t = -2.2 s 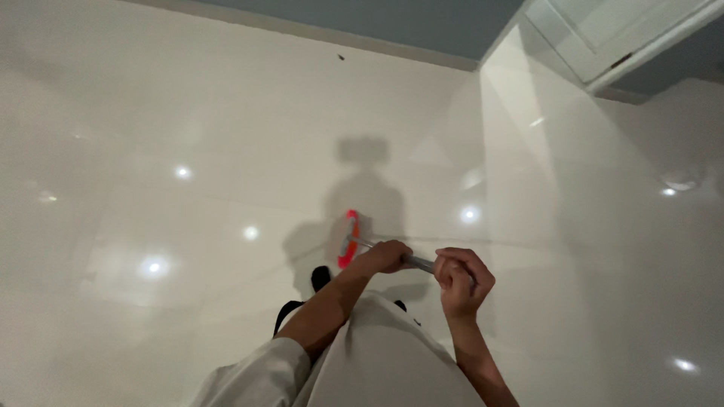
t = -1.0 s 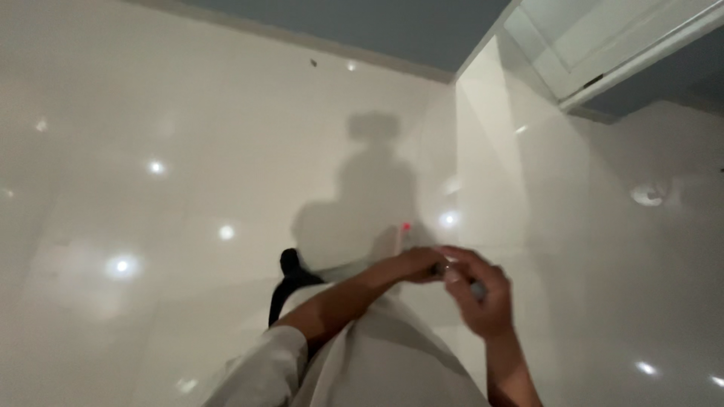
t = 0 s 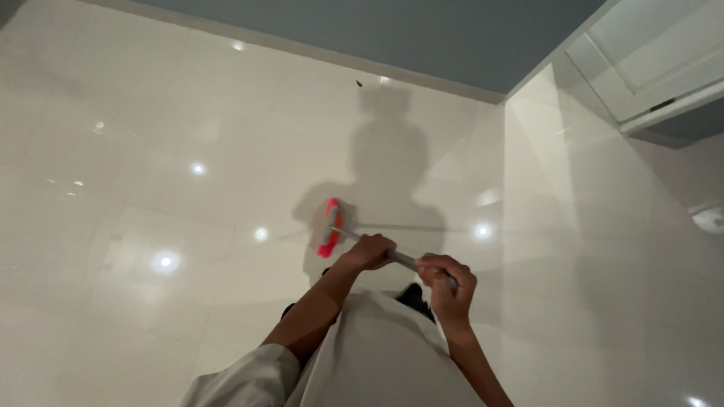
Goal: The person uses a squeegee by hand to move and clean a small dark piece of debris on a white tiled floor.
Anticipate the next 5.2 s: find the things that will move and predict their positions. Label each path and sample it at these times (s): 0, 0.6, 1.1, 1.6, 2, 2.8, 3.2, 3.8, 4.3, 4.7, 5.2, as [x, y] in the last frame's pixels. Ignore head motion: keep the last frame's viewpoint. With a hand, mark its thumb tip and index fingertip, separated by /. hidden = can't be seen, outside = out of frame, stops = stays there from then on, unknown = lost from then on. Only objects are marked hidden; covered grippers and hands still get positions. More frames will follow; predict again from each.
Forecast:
red-headed squeegee broom with gray handle: [353, 235] [369, 252] [409, 242] [356, 229] [324, 227] [417, 228] [372, 213] [321, 202] [399, 196] [374, 205] [361, 196]
left hand: [392, 259]/[385, 257] [429, 275]/[415, 272] [442, 275]/[433, 277] [397, 251]/[390, 250] [374, 243]/[368, 242] [458, 262]/[453, 261] [423, 238]/[410, 236] [373, 224]/[365, 222] [442, 237]/[431, 240] [419, 230]/[416, 233] [404, 220]/[396, 220]
right hand: [436, 266]/[419, 262] [488, 274]/[467, 264] [441, 279]/[430, 266] [437, 257]/[420, 246] [435, 249]/[419, 243] [448, 264]/[432, 247] [461, 244]/[439, 230] [430, 231]/[410, 225] [438, 247]/[418, 228] [429, 234]/[411, 222] [452, 227]/[437, 213]

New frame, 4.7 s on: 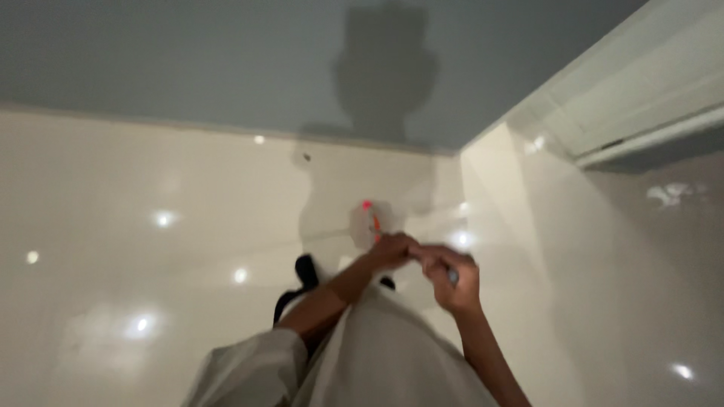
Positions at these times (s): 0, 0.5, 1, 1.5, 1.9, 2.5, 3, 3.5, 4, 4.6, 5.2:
red-headed squeegee broom with gray handle: [376, 230] [362, 221] [343, 213] [413, 212] [373, 204] [324, 201] [376, 221] [371, 191] [326, 184] [368, 199] [386, 183]
left hand: [417, 252]/[414, 255] [402, 243]/[393, 244] [391, 237]/[384, 238] [447, 239]/[442, 238] [411, 228]/[405, 230] [374, 220]/[368, 221] [447, 240]/[431, 239] [419, 210]/[411, 213] [371, 203]/[367, 198] [421, 222]/[414, 223] [412, 211]/[410, 213]
right hand: [432, 254]/[415, 245] [453, 247]/[438, 235] [464, 242]/[448, 231] [447, 255]/[433, 235] [437, 232]/[423, 220] [437, 223]/[420, 216] [482, 224]/[466, 208] [445, 215]/[422, 209] [428, 210]/[408, 208] [484, 217]/[465, 207] [432, 213]/[414, 213]

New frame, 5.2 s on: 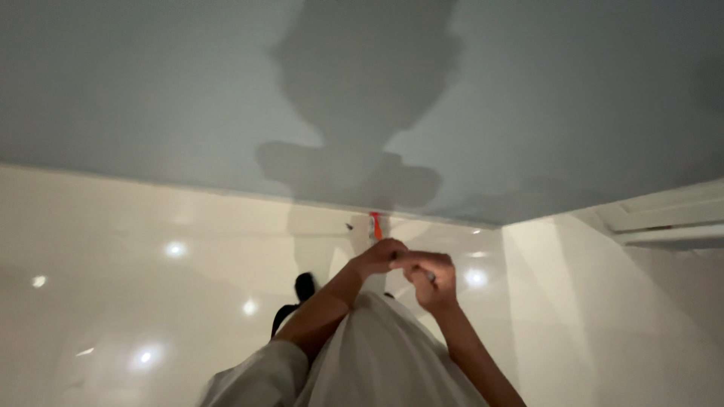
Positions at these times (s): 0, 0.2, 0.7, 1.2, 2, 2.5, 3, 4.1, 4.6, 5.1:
red-headed squeegee broom with gray handle: [377, 232] [371, 229] [334, 236] [365, 241] [363, 248] [329, 249] [375, 247] [340, 248] [348, 256] [401, 270]
left hand: [404, 259]/[404, 261] [403, 256]/[399, 258] [378, 252]/[374, 255] [405, 266]/[403, 266] [397, 269]/[394, 273] [368, 268]/[365, 266] [409, 273]/[404, 272] [374, 273]/[370, 272] [381, 284]/[378, 283] [414, 311]/[413, 308]
right hand: [415, 259]/[398, 259] [422, 259]/[406, 257] [429, 255]/[411, 253] [466, 263]/[443, 255] [427, 265]/[412, 275] [425, 263]/[405, 272] [439, 262]/[427, 265] [425, 271]/[409, 263] [437, 289]/[419, 281] [408, 288]/[393, 279]

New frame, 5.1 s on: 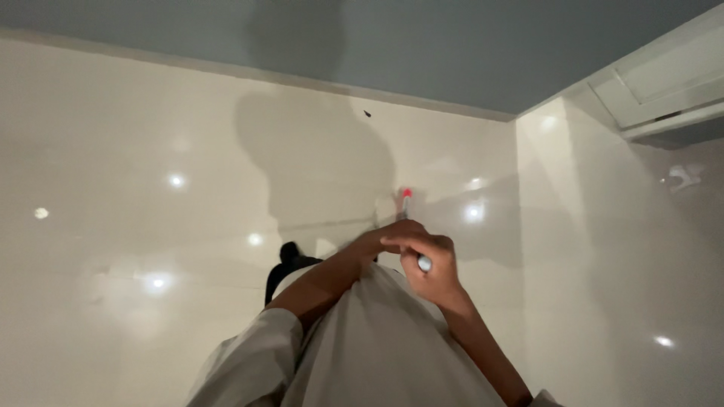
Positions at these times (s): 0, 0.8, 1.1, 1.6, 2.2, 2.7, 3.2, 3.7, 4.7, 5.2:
red-headed squeegee broom with gray handle: [406, 213] [329, 205] [318, 208] [381, 223] [354, 217] [303, 214] [352, 215] [379, 207] [332, 208] [376, 198]
left hand: [424, 249]/[423, 246] [364, 227]/[362, 226] [355, 231]/[354, 230] [421, 257]/[421, 255] [389, 241]/[389, 239] [344, 232]/[341, 230] [396, 238]/[393, 239] [400, 238]/[395, 238] [381, 218]/[369, 223] [416, 230]/[415, 230]
right hand: [409, 244]/[389, 236] [408, 240]/[389, 234] [414, 248]/[396, 239] [416, 256]/[400, 239] [423, 249]/[401, 241] [403, 236]/[383, 234] [417, 232]/[401, 229] [392, 232]/[378, 223] [430, 209]/[411, 208] [434, 219]/[415, 214]

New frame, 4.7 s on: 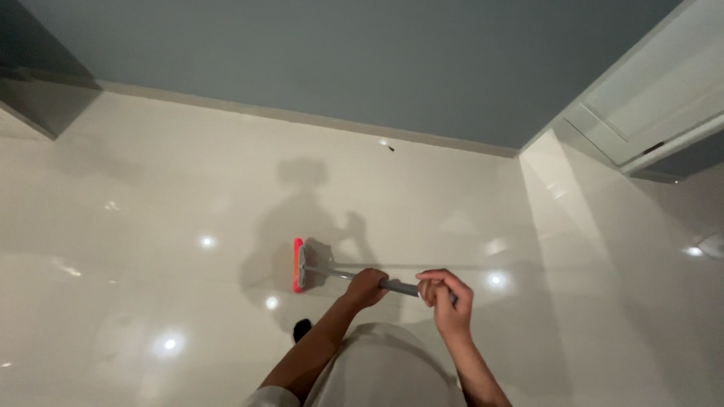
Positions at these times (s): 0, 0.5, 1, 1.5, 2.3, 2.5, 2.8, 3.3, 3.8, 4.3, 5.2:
red-headed squeegee broom with gray handle: [345, 275] [386, 265] [366, 280] [339, 275] [424, 292] [433, 294] [391, 282] [369, 276] [410, 285] [465, 319] [371, 286]
left hand: [392, 284]/[380, 289] [425, 296]/[424, 296] [403, 301]/[403, 299] [373, 297]/[370, 295] [451, 330]/[450, 331] [447, 334]/[447, 334] [423, 315]/[422, 315] [405, 295]/[398, 293] [460, 304]/[453, 301] [479, 331]/[479, 330] [410, 304]/[404, 306]
right hand: [436, 277]/[418, 275] [439, 287]/[421, 281] [434, 292]/[418, 289] [422, 295]/[407, 295] [448, 313]/[449, 320] [427, 314]/[429, 329] [442, 306]/[438, 322] [438, 285]/[428, 299] [486, 282]/[470, 302] [455, 292]/[454, 308] [438, 291]/[426, 306]

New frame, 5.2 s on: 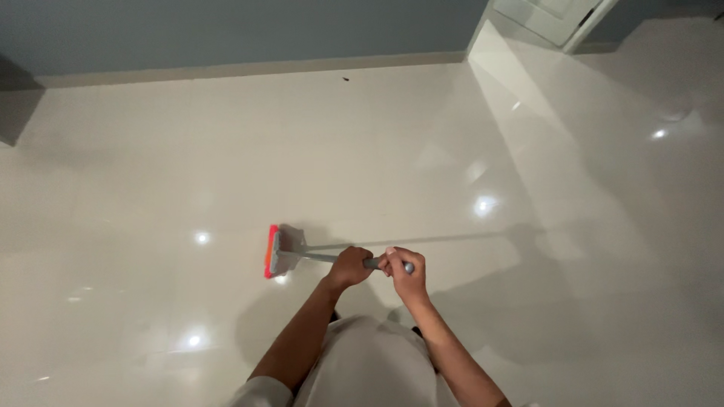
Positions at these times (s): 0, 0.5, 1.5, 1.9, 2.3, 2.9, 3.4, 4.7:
red-headed squeegee broom with gray handle: [328, 258] [400, 255] [362, 255] [358, 262] [388, 269] [361, 277] [321, 279] [343, 276]
left hand: [373, 264]/[369, 267] [449, 280]/[441, 279] [406, 275]/[399, 278] [404, 280]/[401, 280] [443, 295]/[439, 296] [409, 295]/[407, 296] [371, 296]/[365, 296] [390, 299]/[386, 303]
right hand: [390, 249]/[383, 266] [442, 249]/[436, 268] [427, 262]/[417, 280] [438, 265]/[427, 283] [470, 266]/[456, 286] [432, 265]/[421, 284] [409, 270]/[398, 287] [377, 277]/[371, 289]

